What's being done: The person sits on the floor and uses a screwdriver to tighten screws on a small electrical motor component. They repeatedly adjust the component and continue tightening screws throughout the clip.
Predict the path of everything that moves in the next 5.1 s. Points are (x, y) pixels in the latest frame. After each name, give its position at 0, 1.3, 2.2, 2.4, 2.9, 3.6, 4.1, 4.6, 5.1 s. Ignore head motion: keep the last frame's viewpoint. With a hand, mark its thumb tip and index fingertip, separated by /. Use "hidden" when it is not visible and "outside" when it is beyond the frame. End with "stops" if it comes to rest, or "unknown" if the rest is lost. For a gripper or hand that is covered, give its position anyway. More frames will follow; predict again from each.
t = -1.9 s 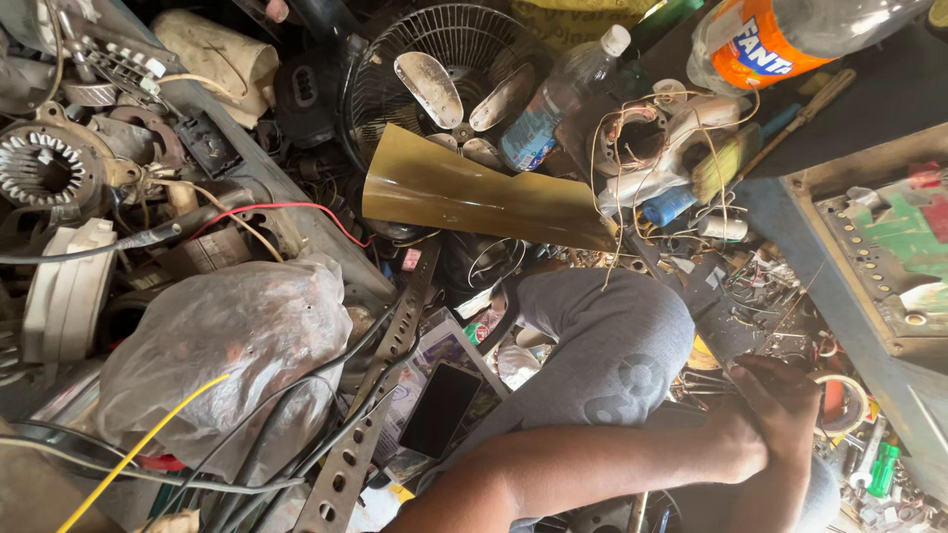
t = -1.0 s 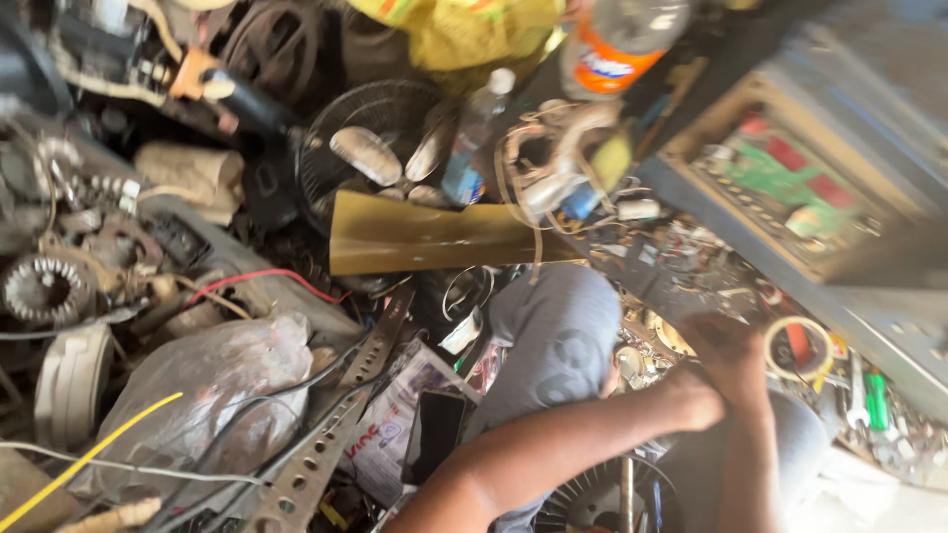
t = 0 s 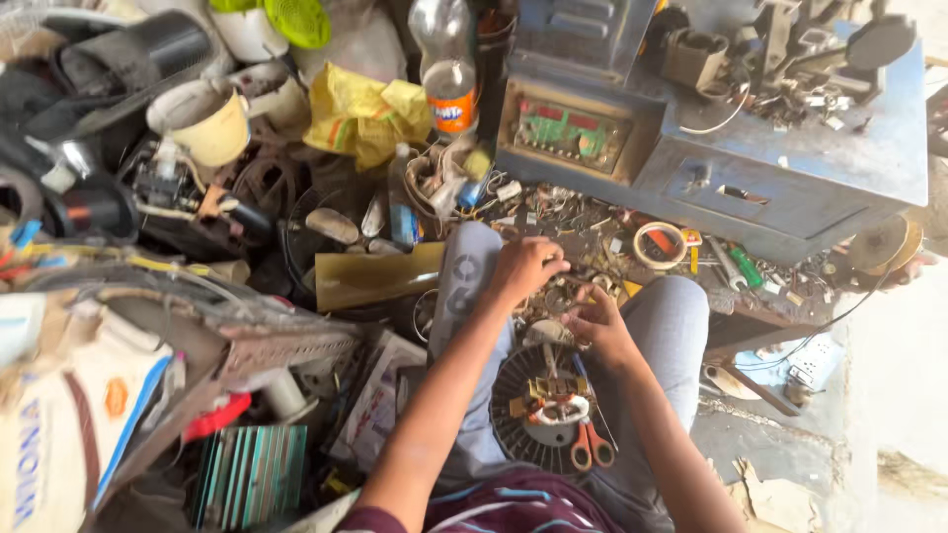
left hand: (570, 264)/(557, 257) (530, 515)/(522, 501) (558, 335)/(544, 324) (568, 332)/(557, 319) (579, 329)/(567, 319) (566, 319)/(563, 318) (564, 457)/(557, 459) (551, 343)/(541, 335) (552, 443)/(546, 447)
right hand: (569, 318)/(577, 303) (584, 353)/(590, 350) (557, 424)/(561, 404) (559, 413)/(556, 400) (604, 384)/(611, 373) (563, 363)/(564, 365) (582, 371)/(583, 364) (555, 433)/(561, 427) (571, 383)/(569, 374)

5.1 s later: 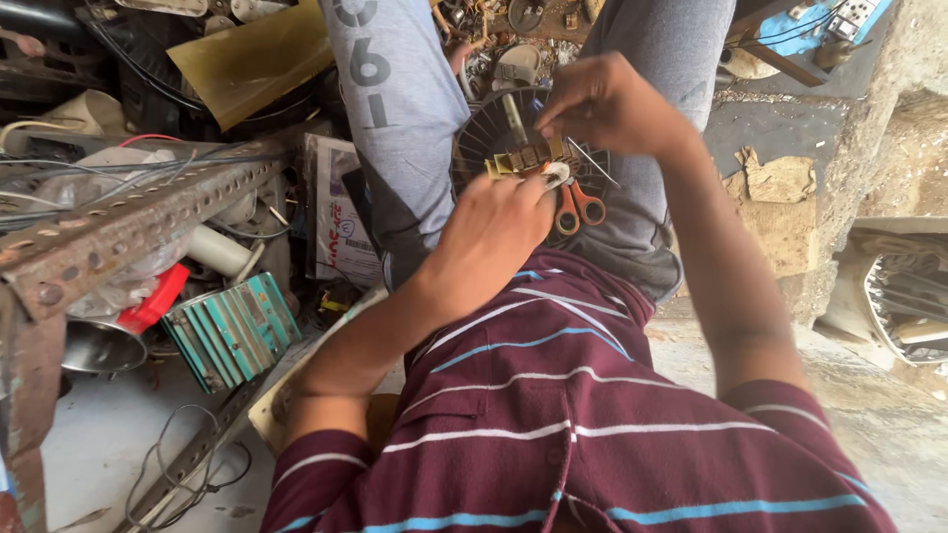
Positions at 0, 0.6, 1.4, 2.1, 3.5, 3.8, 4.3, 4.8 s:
left hand: (536, 218)/(530, 224) (517, 71)/(503, 64) (518, 234)/(513, 240) (534, 248)/(521, 238) (529, 80)/(517, 71) (543, 80)/(533, 86) (493, 168)/(486, 174) (544, 50)/(531, 53)
right hand: (550, 137)/(545, 127) (553, 145)/(565, 139) (644, 132)/(677, 102) unknown

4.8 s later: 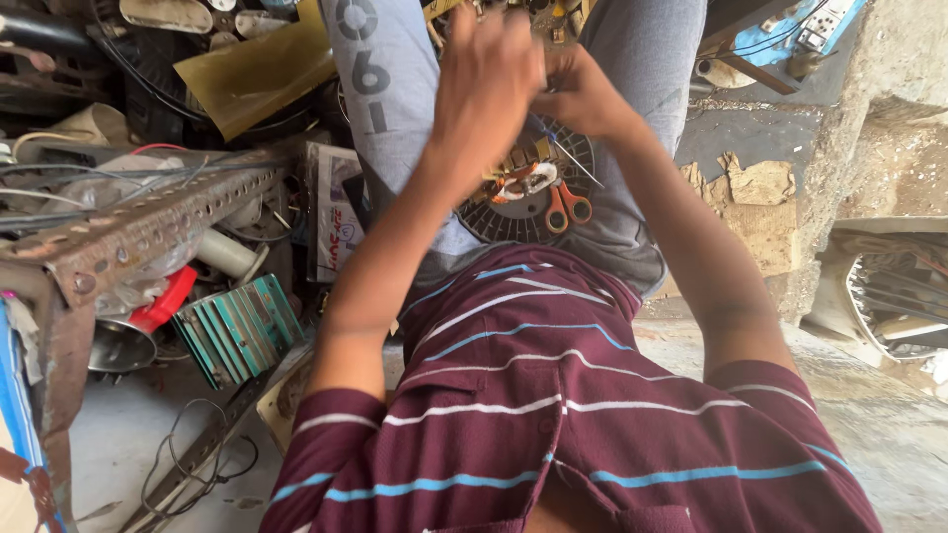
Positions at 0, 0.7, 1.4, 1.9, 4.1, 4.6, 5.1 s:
left hand: (532, 62)/(520, 64) (509, 69)/(499, 62) (505, 216)/(496, 221) (535, 30)/(528, 30) unknown
right hand: (522, 105)/(512, 92) (549, 171)/(556, 158) (534, 199)/(524, 186) (517, 104)/(510, 81) (506, 106)/(501, 99) (538, 208)/(526, 191) (515, 103)/(507, 79)

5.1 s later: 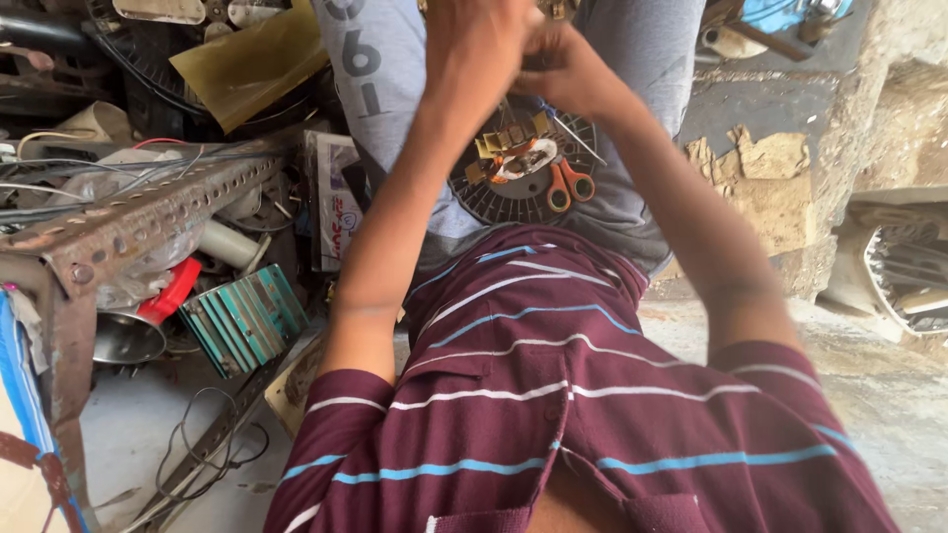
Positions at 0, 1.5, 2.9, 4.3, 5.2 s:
left hand: (534, 11)/(521, 19) (490, 112)/(482, 118) (533, 157)/(528, 165) (543, 23)/(530, 27) (534, 4)/(519, 3)
right hand: (513, 80)/(504, 56) (535, 186)/(530, 174) (538, 108)/(530, 101) (514, 76)/(506, 61) (520, 92)/(523, 63)

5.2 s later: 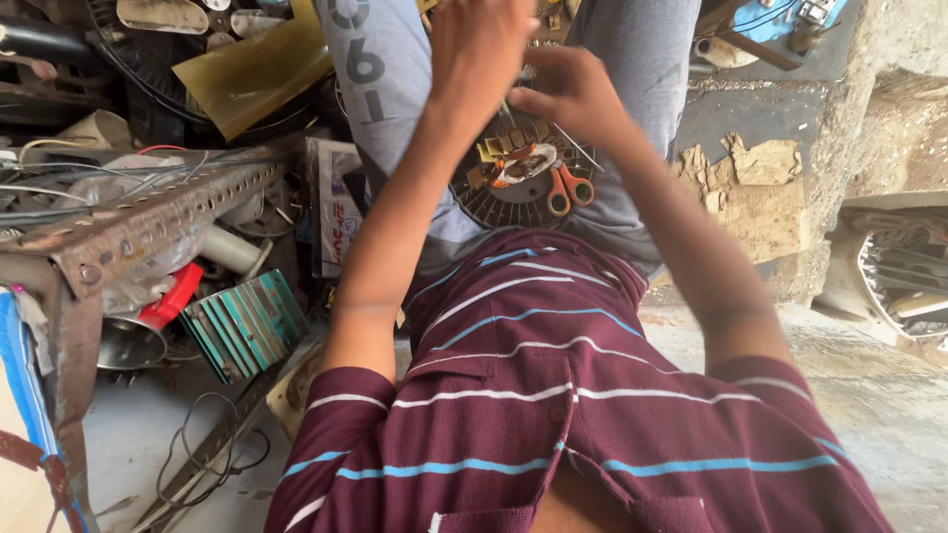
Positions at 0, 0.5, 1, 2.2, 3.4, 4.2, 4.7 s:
left hand: (533, 14)/(518, 13) (511, 217)/(501, 215) (534, 30)/(528, 28) (514, 202)/(503, 192) (511, 48)/(504, 57) (532, 244)/(523, 234) (510, 129)/(490, 120)
right hand: (519, 99)/(522, 71) (537, 178)/(526, 159) (523, 95)/(520, 71) (519, 170)/(515, 131) (513, 93)/(512, 86) (558, 135)/(562, 128) (532, 211)/(528, 175)

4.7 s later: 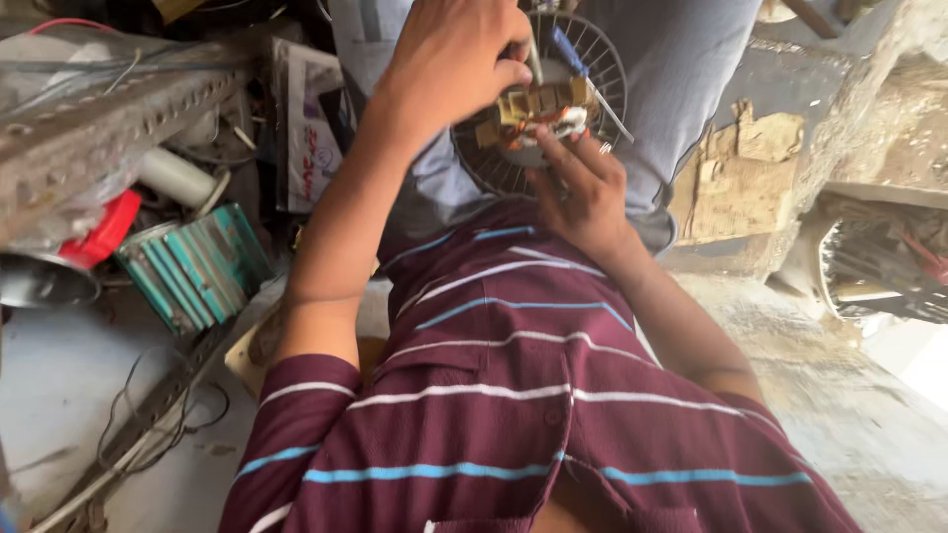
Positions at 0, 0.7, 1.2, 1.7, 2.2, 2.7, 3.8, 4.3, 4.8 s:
small motor stator with copper windings: (536, 118) (543, 163) (541, 132) (541, 132) (544, 111) (551, 122) (551, 122) (537, 121) (550, 126)
left hand: (531, 75)/(510, 59) (558, 75)/(537, 65) (547, 55)/(526, 41) (565, 93)/(550, 96) (500, 135)/(485, 139) outside (548, 53)/(538, 52) (499, 93)/(480, 97) (556, 60)/(544, 55)
right hand: (538, 174)/(542, 134) (553, 195)/(571, 186) (569, 96)/(560, 106) (545, 56)/(570, 40) (533, 152)/(531, 127) (524, 21)/(514, 3) (524, 31)/(531, 15) (531, 162)/(528, 138) (528, 31)/(524, 13)

